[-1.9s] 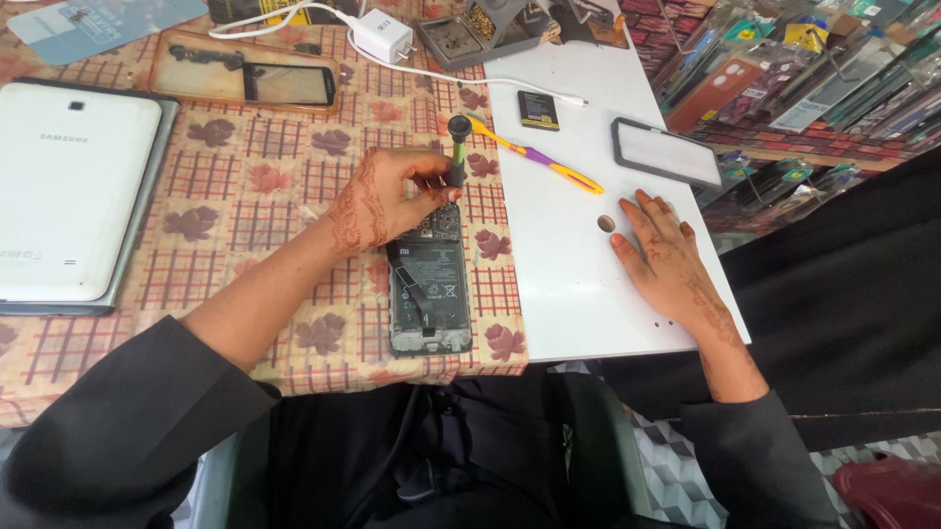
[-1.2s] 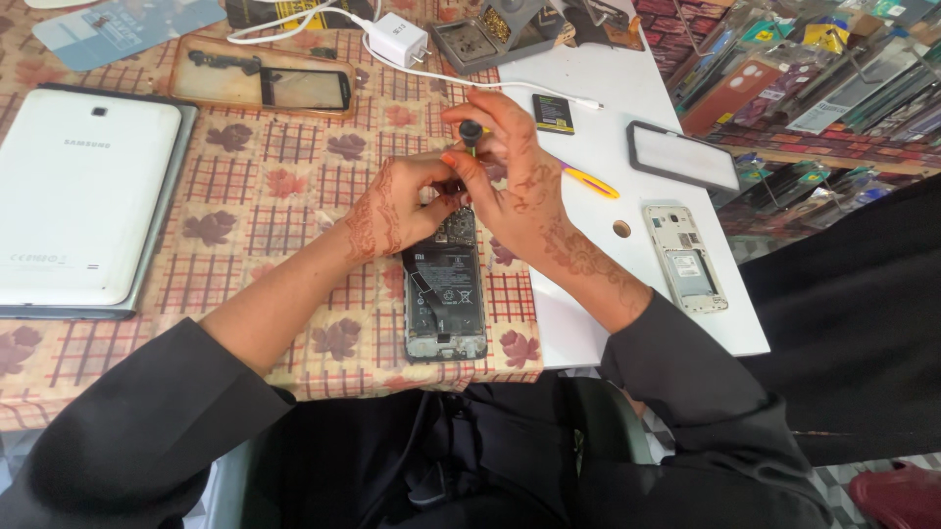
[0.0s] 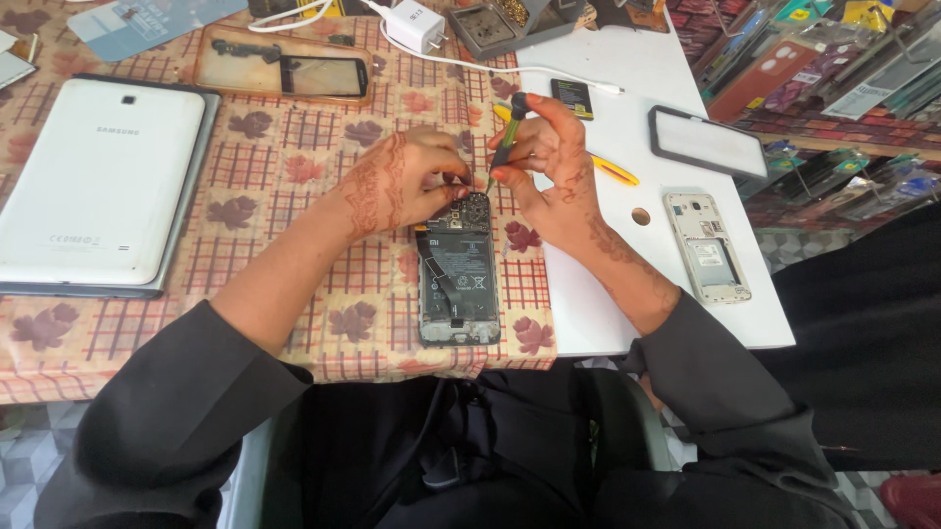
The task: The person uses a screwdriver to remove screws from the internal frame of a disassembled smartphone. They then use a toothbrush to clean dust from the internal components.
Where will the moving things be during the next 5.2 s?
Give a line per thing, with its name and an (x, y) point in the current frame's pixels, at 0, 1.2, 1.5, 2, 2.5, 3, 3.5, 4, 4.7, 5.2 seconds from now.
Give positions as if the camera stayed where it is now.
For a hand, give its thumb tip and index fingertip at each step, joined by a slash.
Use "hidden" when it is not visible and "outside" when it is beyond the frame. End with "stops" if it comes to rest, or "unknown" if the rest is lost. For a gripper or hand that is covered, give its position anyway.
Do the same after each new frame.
green and black screwdriver: (509, 137) (517, 142) (516, 141) (526, 137) (526, 143) (516, 153) (515, 167) (515, 167) (510, 177) (524, 178)
left hand: (455, 197)/(461, 180) (460, 206)/(471, 193) (456, 207)/(470, 192) (470, 205)/(478, 192) (421, 184)/(403, 172) (347, 169)/(369, 143) (350, 168)/(373, 144) (349, 172)/(367, 146) (364, 166)/(369, 149) (359, 146)/(366, 130)
right hand: (496, 172)/(535, 93) (516, 181)/(538, 85) (498, 169)/(533, 80) (520, 165)/(549, 93) (512, 166)/(553, 97) (504, 177)/(534, 101) (515, 196)/(529, 120) (511, 196)/(524, 116) (509, 198)/(527, 141) (519, 198)/(556, 129)

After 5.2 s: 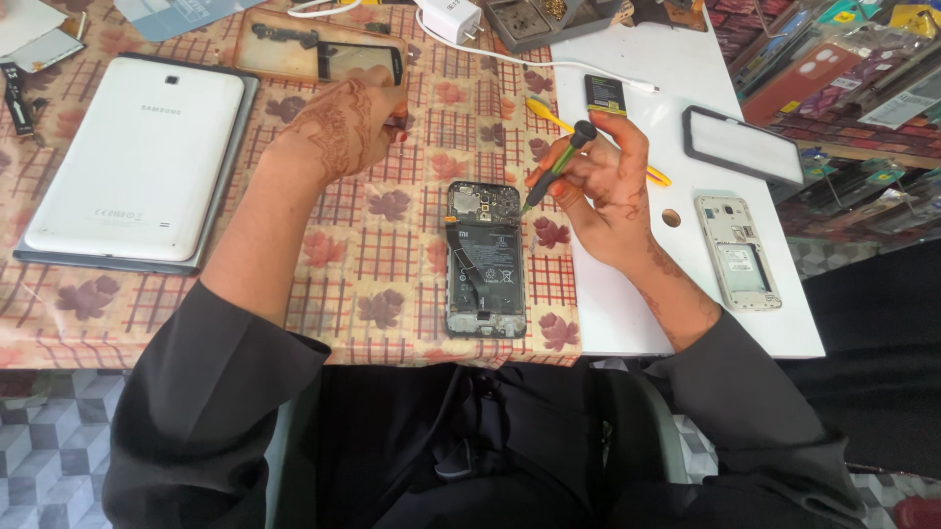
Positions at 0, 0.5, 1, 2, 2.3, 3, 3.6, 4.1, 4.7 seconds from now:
left hand: (386, 129)/(393, 113) (471, 196)/(466, 155) (500, 254)/(507, 206) (500, 253)/(508, 208) (501, 254)/(508, 210) (504, 231)/(511, 210) (502, 225)/(509, 209) stops
right hand: (550, 188)/(593, 117) (539, 189)/(579, 113) (534, 203)/(577, 120) (531, 195)/(569, 124) (534, 201)/(573, 135) (544, 191)/(584, 126) (545, 190)/(585, 123) (548, 192)/(581, 139) (547, 193)/(572, 142)

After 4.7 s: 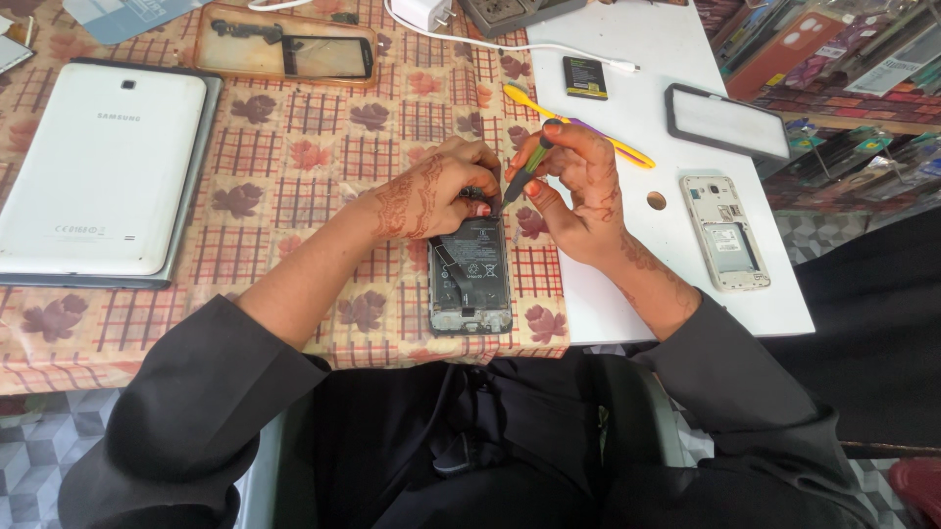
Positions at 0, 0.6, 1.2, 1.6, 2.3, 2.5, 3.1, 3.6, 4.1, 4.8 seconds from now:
green and black screwdriver: (531, 163) (530, 165) (528, 163) (526, 160) (529, 163) (531, 162) (530, 161) (528, 171) (525, 164) (560, 149)
right hand: (527, 186)/(548, 134) (526, 189)/(545, 143) (512, 193)/(545, 135) (513, 190)/(545, 122) (511, 194)/(545, 125) (525, 183)/(556, 116) (524, 186)/(552, 124) (510, 196)/(541, 141) (522, 186)/(543, 125) (544, 169)/(600, 116)

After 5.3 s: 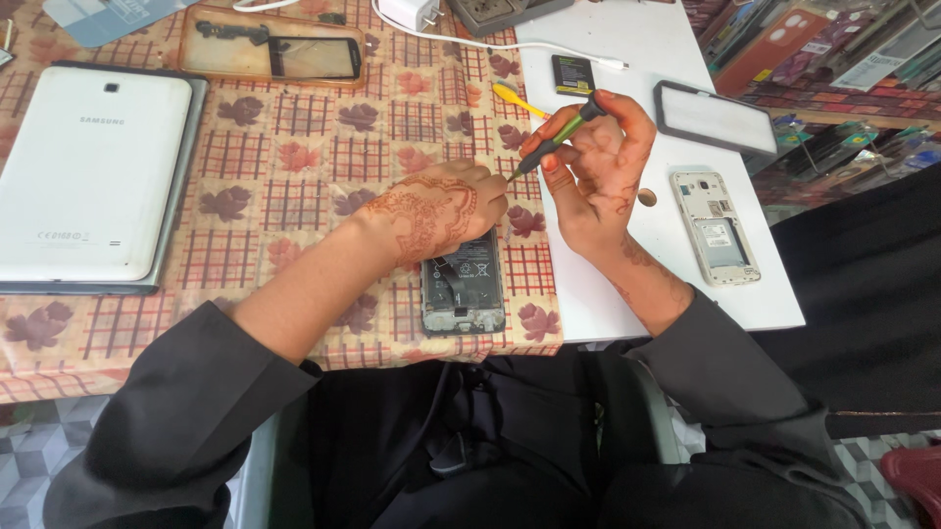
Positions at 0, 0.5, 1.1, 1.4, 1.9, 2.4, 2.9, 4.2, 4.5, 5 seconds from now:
green and black screwdriver: (557, 138) (535, 149) (451, 139) (458, 128) (459, 127) (460, 128) (458, 128) (445, 116) (450, 114) (468, 103)
left hand: (463, 224)/(488, 212) (424, 159)/(447, 128) (368, 196)/(355, 173) (430, 227)/(419, 165) (400, 226)/(369, 183) (383, 204)/(354, 156) (369, 155)/(352, 135) (419, 188)/(391, 161) (423, 236)/(382, 195) (413, 243)/(383, 195)
right hand: (543, 160)/(598, 106) (520, 175)/(578, 107) (436, 172)/(462, 101) (445, 153)/(479, 82) (446, 151)/(484, 82) (448, 151)/(482, 85) (445, 154)/(479, 87) (429, 156)/(461, 69) (432, 150)/(470, 60) (441, 133)/(498, 45)

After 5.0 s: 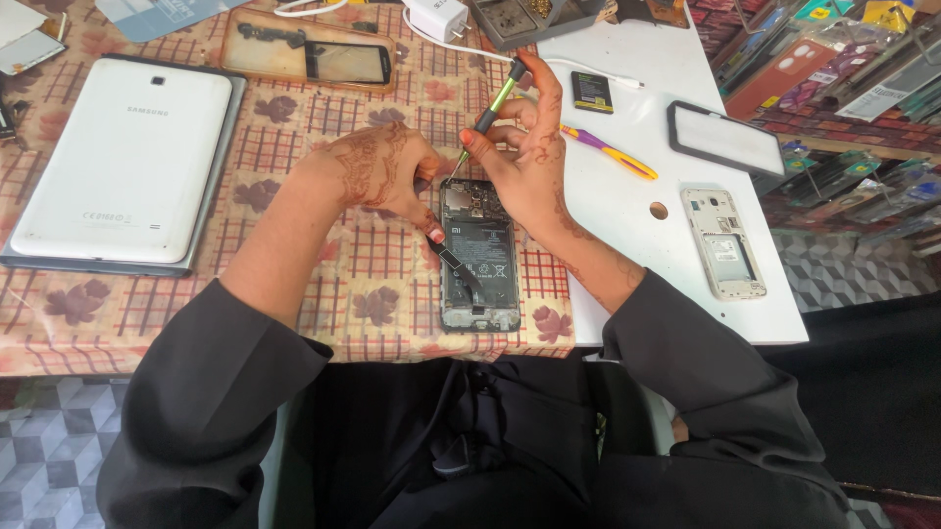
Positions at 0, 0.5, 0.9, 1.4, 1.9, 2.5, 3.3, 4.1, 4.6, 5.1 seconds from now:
green and black screwdriver: (493, 109) (472, 122) (476, 124) (480, 114) (466, 116) (479, 120) (474, 125) (492, 122) (499, 119) (476, 147)
left hand: (432, 243)/(404, 195) (430, 242)/(406, 193) (431, 244)/(404, 196) (432, 243)/(404, 195) (431, 242)/(406, 197) (430, 241)/(403, 197) (428, 230)/(412, 194) (407, 167)/(420, 161) (439, 186)/(400, 163) (433, 242)/(412, 205)
right hand: (464, 137)/(525, 55) (466, 152)/(494, 81) (456, 152)/(495, 71) (471, 145)/(513, 56) (473, 149)/(496, 64) (473, 149)/(510, 75) (466, 162)/(493, 94) (482, 143)/(517, 81) (486, 138)/(533, 74) (471, 164)/(492, 92)

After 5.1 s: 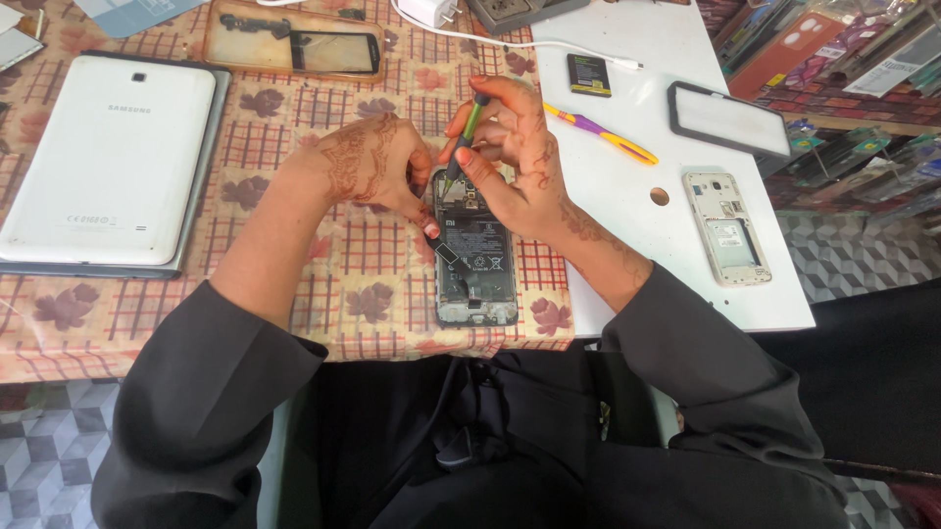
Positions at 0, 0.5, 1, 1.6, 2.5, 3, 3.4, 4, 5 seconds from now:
right hand: (462, 155)/(480, 79) (458, 160)/(474, 88) (450, 172)/(461, 112) (446, 184)/(462, 107) (460, 162)/(488, 89) (461, 176)/(485, 96) (456, 181)/(482, 100) (457, 170)/(483, 91) (456, 178)/(478, 110)

